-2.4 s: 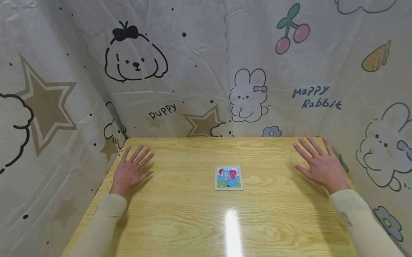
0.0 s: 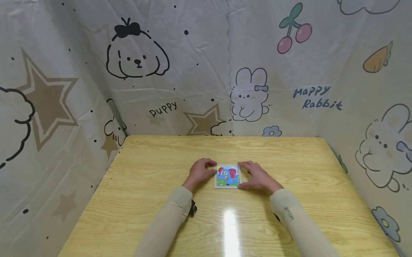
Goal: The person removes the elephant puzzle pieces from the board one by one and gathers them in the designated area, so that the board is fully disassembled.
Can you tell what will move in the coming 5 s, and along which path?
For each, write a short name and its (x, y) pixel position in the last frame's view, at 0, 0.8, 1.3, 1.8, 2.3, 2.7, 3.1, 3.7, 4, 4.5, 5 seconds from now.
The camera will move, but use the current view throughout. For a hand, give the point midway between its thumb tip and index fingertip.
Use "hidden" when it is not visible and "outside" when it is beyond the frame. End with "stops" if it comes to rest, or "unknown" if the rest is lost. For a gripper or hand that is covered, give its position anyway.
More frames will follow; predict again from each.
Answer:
right hand: (237, 173) (236, 174) (237, 174) (237, 174) (237, 174) (237, 174) (236, 174) (236, 174) (236, 174) (228, 172) (227, 173)

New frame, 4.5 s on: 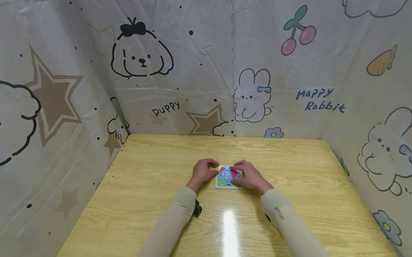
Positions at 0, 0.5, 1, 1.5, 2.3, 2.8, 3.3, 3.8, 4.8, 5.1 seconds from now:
yellow and red puzzle piece: (221, 169) (221, 169) (221, 169) (221, 169) (221, 168) (221, 168) (220, 168) (211, 160) (199, 159) (198, 161)
left hand: (218, 167) (218, 167) (218, 166) (218, 167) (219, 166) (218, 166) (217, 166) (209, 158) (197, 157) (197, 158)

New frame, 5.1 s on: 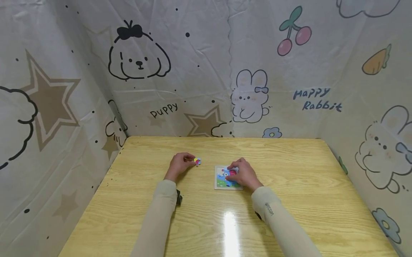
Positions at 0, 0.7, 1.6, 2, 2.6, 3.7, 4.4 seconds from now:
left hand: (195, 159) (196, 161) (207, 164) (216, 173) stops

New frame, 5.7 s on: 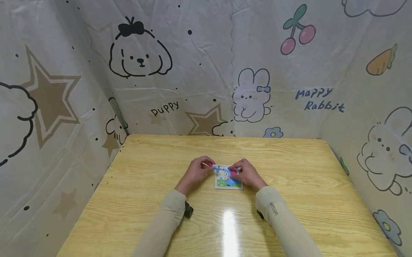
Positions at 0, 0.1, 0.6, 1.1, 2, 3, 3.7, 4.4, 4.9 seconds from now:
blue puzzle piece: (217, 169) (215, 167) (198, 160) (188, 158) stops
left hand: (213, 165) (211, 164) (194, 157) (185, 155) (185, 157) (185, 158) (185, 159) (204, 165) (217, 179)

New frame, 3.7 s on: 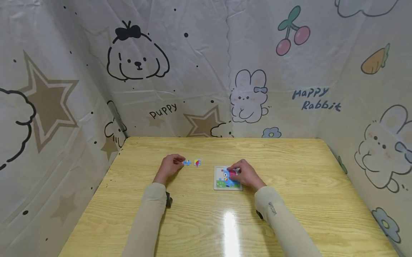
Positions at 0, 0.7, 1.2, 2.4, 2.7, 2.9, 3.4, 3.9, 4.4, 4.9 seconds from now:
left hand: (184, 161) (203, 166) (216, 180) stops

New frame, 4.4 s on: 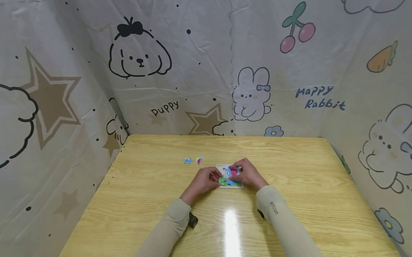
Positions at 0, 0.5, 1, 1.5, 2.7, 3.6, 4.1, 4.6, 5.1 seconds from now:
green puzzle piece: (223, 181) (223, 181) (221, 178) (207, 169) (177, 160) stops
left hand: (220, 180) (221, 180) (219, 176) (206, 167) (177, 160) (175, 158) (175, 158) (174, 159) (178, 156)

